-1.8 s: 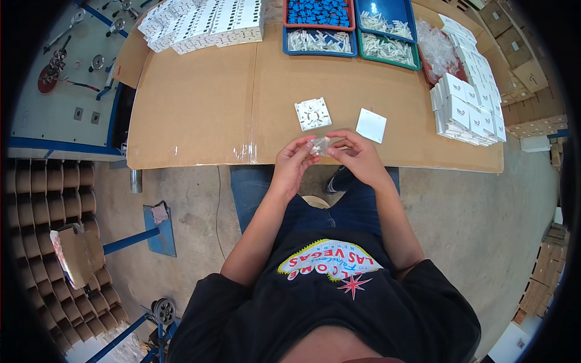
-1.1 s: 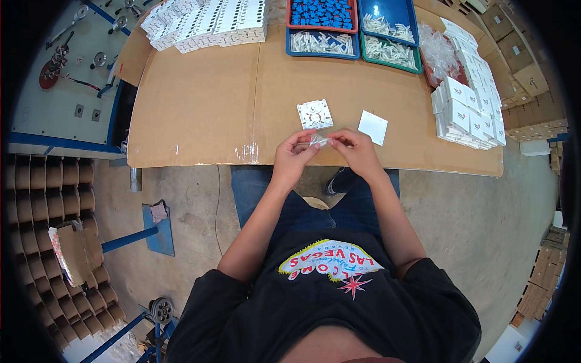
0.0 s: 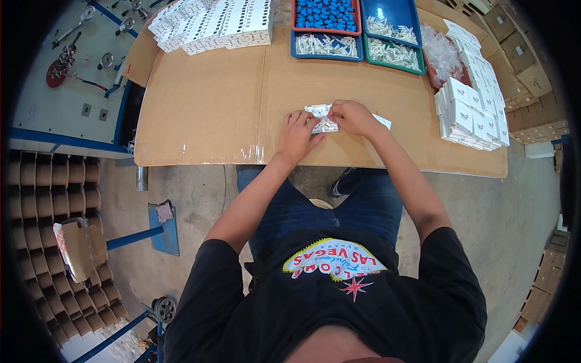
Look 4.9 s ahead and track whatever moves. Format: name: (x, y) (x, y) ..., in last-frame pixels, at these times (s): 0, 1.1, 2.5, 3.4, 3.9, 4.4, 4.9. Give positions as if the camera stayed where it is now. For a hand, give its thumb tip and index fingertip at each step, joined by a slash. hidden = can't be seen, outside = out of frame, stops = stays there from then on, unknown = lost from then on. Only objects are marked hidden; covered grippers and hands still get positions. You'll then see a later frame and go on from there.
white square socket base: (321, 119) (321, 119) (321, 119) (319, 120) (323, 114) (335, 121) (335, 136)
small clear bag of parts: (323, 118) (321, 114) (319, 120) (322, 116) (324, 114) (336, 121) (335, 135)
small blue connector: hidden (351, 24) (316, 108) (312, 107) (311, 105) (323, 107) (348, 124)
left hand: (323, 134)/(317, 123) (325, 131)/(302, 101) (327, 129)/(307, 102) (326, 129)/(307, 102) (326, 128)/(305, 100) (340, 134)/(320, 103) (317, 127)/(337, 114)
right hand: (333, 119)/(331, 117) (351, 29)/(351, 26) (318, 113)/(315, 105) (318, 116)/(314, 109) (379, 132)/(393, 128) (388, 132)/(393, 125) (417, 118)/(393, 104)

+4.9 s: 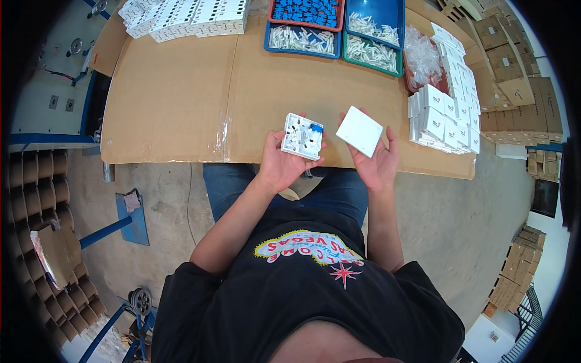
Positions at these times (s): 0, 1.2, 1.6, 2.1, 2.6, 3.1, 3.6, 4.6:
white square socket base: (302, 137) (304, 150) (305, 150) (314, 148) (318, 148) (312, 151) (307, 119) outside
white square cover with logo: (360, 132) (312, 149) (310, 150) (316, 146) (321, 138) (313, 141) (309, 113) outside
small blue connector: (317, 128) hidden hidden hidden (307, 138) (302, 141) hidden hidden
left hand: (285, 130)/(307, 116) (294, 134)/(316, 134) (291, 136)/(315, 135) (305, 135)/(318, 132) (315, 149)/(318, 133) (309, 149)/(312, 136) (267, 116)/(280, 108) (233, 101)/(220, 88)
right hand: (388, 127)/(365, 110) (304, 168)/(305, 140) (302, 171)/(302, 142) (307, 167)/(319, 132) (322, 150)/(321, 137) (316, 152)/(314, 144) (312, 112)/(305, 110) outside

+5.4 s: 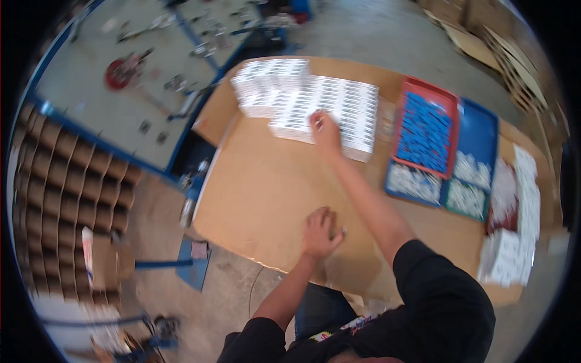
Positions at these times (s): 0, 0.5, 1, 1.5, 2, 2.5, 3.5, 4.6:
white square socket base: hidden hidden (518, 248) (521, 238) (448, 291) (419, 291) (408, 290) (382, 259)
white square cover with logo: hidden hidden (521, 248) (524, 237) (456, 296) (425, 296) (417, 291) (421, 267)
left hand: (341, 230)/(332, 213) (331, 222)/(326, 208) (327, 248)/(318, 234) (326, 274)/(322, 261) (450, 278)/(453, 279) (418, 278)/(426, 275) (406, 277)/(415, 275) (368, 251)/(375, 240)
right hand: (309, 119)/(313, 118) (467, 272)/(461, 278) (516, 243)/(524, 242) (516, 234)/(524, 235) (439, 307)/(466, 281) (411, 302)/(427, 277) (416, 295)/(420, 275) (430, 262)/(420, 263)

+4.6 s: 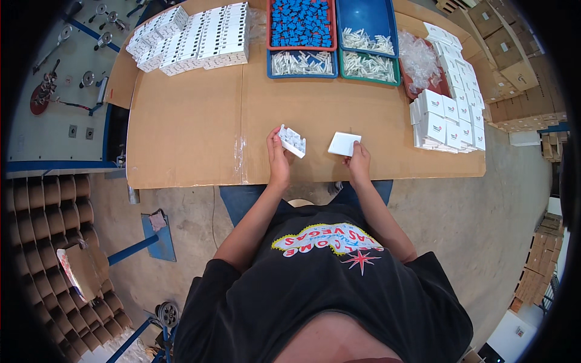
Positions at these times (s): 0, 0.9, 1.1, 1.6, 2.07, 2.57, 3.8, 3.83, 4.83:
white square socket base: (291, 141) (295, 125) stops
white square cover with logo: (344, 144) (339, 122) stops
small clear plastic bag: hidden hidden hidden hidden hidden (374, 107) (313, 151) (313, 153) (321, 162)
left hand: (273, 136)/(281, 127) (307, 144)/(283, 122) unknown
right hand: (355, 140)/(345, 145) (383, 101)/(384, 95) (416, 77)/(418, 73) (412, 77)/(411, 75) (411, 78)/(410, 75) (372, 110)/(375, 102) (317, 154)/(316, 147) (317, 154)/(316, 148) (323, 158)/(320, 150)

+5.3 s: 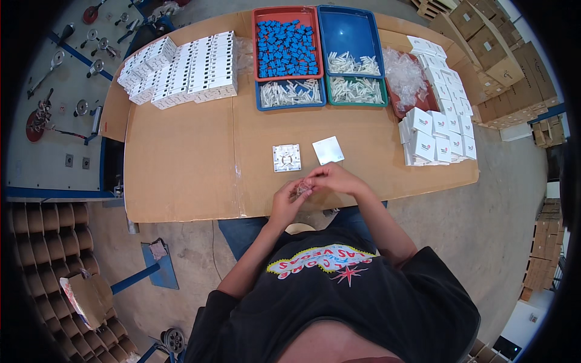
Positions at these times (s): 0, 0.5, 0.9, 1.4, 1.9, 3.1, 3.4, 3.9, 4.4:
small clear plastic bag: (302, 189) (292, 192) (291, 187) (283, 177) (282, 181) (281, 172) (279, 172) (272, 175) (273, 173)
left hand: (308, 192)/(305, 179) (302, 191)/(297, 187) (301, 188)/(295, 180) (290, 179)/(282, 171) (289, 179)/(281, 172) (289, 174)/(280, 165) (286, 174)/(278, 166) (279, 173)/(270, 166) (282, 172)/(273, 165)
right hand: (312, 178)/(310, 180) (341, 99)/(344, 99) (340, 97)/(344, 98) (342, 98)/(347, 97) (338, 97)/(343, 94) (295, 160)/(296, 158) (288, 161)/(287, 160) (305, 95)/(308, 91) (307, 90)/(307, 85)

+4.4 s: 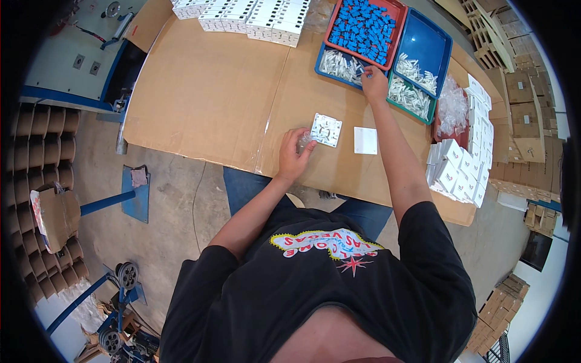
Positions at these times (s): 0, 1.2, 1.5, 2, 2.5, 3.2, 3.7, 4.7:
white wall plug with screw: (368, 74) (318, 140) (311, 145) hidden hidden hidden hidden hidden
white wall plug with screw: hidden hidden hidden hidden hidden hidden (414, 76) (318, 139)
right hand: (364, 74)/(365, 70) (311, 139)/(310, 134) (317, 147)/(315, 143) (321, 146)/(321, 143) (327, 140)/(328, 136) (417, 80)/(416, 79) (417, 76)/(418, 77) (319, 140)/(318, 136)

